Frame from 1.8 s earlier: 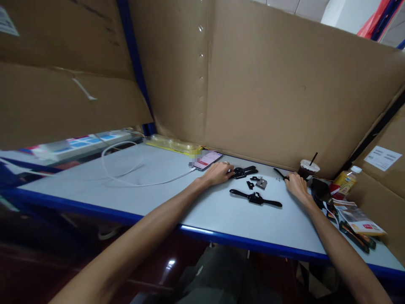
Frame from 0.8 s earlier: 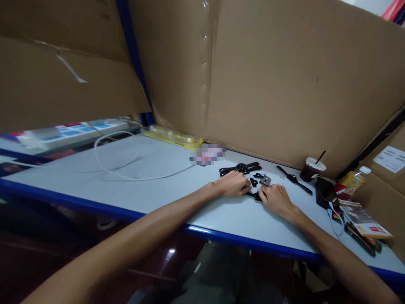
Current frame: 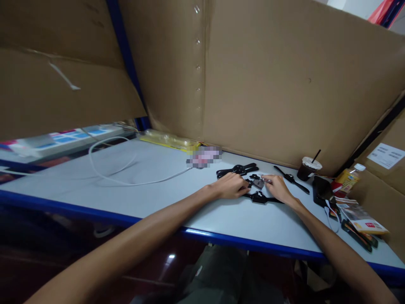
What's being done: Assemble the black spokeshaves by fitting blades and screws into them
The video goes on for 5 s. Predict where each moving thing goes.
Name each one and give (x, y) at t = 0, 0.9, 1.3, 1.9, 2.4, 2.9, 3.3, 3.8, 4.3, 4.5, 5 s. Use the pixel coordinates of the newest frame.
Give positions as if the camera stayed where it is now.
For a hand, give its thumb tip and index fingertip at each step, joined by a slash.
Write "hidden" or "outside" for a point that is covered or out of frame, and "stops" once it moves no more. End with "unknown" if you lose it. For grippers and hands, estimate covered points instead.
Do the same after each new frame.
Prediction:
black spokeshave: (259, 198) (255, 198) (259, 199) (286, 187) (286, 182) stops
black spokeshave: (239, 171) (239, 171) (239, 171) (242, 170) (241, 170) (249, 171) (252, 192) (254, 196) (254, 197) (255, 198) (255, 201)
grey metal blade: (259, 182) (259, 182) (259, 182) (259, 182) (257, 185) (257, 184) (267, 182) (257, 188) (256, 190) (254, 195) (254, 199)
left hand: (248, 189)/(241, 193) (248, 190)/(241, 195) (248, 185)/(241, 190) (239, 175)/(237, 172) (238, 175)/(238, 170) (250, 178)/(246, 175) (250, 201)/(250, 192) (252, 202)/(248, 194) (253, 204)/(252, 192) (253, 205)/(253, 191) (254, 209)/(255, 196)
right hand: (268, 182)/(260, 177) (258, 191)/(262, 198) (261, 191)/(264, 201) (287, 181)/(289, 186) (260, 185)/(263, 183) (256, 188)/(259, 186) (262, 185)/(265, 180) (257, 187)/(259, 189) (257, 188)/(257, 191) (256, 192)/(258, 196) (256, 196)/(259, 198)

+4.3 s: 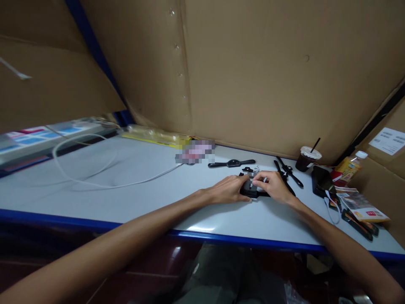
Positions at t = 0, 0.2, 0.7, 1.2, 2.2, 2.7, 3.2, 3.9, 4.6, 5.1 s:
grey metal blade: (251, 186) (250, 190) (250, 194) (251, 194) (251, 194) (251, 194) hidden hidden hidden hidden
small black blade cap: (241, 177) (241, 177) (241, 177) (241, 177) (240, 178) (240, 180) (249, 193) (251, 195) (250, 195) (254, 194)
left hand: (249, 199)/(248, 186) (250, 200)/(249, 186) (251, 204)/(251, 191) (237, 165)/(235, 170) (233, 178)/(238, 176) (238, 178)/(240, 177) (252, 190)/(251, 192) (246, 179)/(245, 180) (240, 201)/(241, 194) (242, 194)/(243, 197)
right hand: (253, 183)/(253, 186) (252, 187)/(255, 190) (252, 191)/(256, 192) (265, 171)/(262, 174) (267, 174)/(259, 172) (263, 174)/(261, 175) (264, 175)/(262, 175) (265, 178)/(265, 179) (268, 177)/(267, 178) (269, 178)/(267, 181)

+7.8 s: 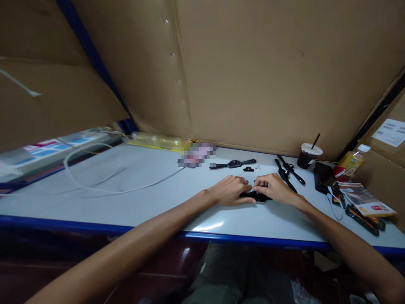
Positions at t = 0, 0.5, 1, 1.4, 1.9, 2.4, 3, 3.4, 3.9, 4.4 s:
right hand: (255, 188)/(255, 192) (258, 190)/(259, 196) (251, 191)/(256, 190) (258, 186)/(260, 194) (258, 189)/(261, 194) (258, 186)/(260, 191) (255, 187)/(258, 190) (257, 193)/(259, 197) (256, 186)/(260, 190) (255, 193)/(259, 200)

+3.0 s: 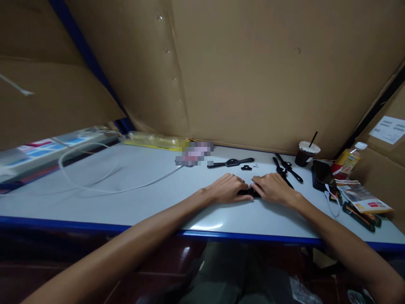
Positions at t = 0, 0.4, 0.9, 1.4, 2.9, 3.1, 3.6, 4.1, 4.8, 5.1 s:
right hand: (253, 185)/(256, 188) (255, 191)/(257, 195) (254, 184)/(258, 189) (253, 192)/(257, 198) (260, 189)/(253, 194) (259, 188)/(252, 190) (268, 193)/(260, 190) stops

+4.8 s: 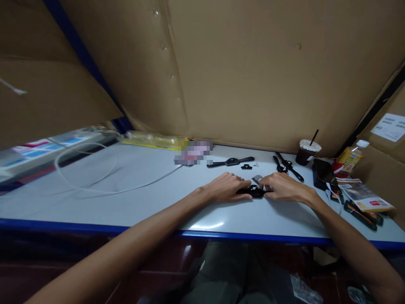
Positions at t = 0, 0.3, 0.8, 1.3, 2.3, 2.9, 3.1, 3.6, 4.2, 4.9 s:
right hand: (269, 193)/(263, 194) (269, 193)/(263, 192) (269, 193)/(263, 193) (269, 192)/(263, 193) (270, 192)/(265, 194) (253, 188)/(256, 187) (254, 186)/(256, 188) (256, 185)/(255, 186) (255, 187)/(257, 188) (269, 192)/(264, 192)

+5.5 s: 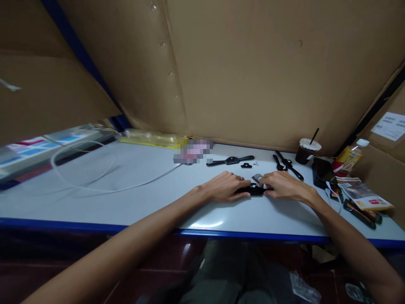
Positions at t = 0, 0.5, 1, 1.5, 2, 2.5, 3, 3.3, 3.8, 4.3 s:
left hand: (250, 194)/(244, 191) (246, 190)/(243, 190) (241, 193)/(240, 192) stops
right hand: (269, 191)/(266, 193) (268, 190)/(261, 188) (268, 191)/(263, 192) (264, 183)/(259, 185) (263, 184)/(262, 189) (266, 185)/(266, 192) stops

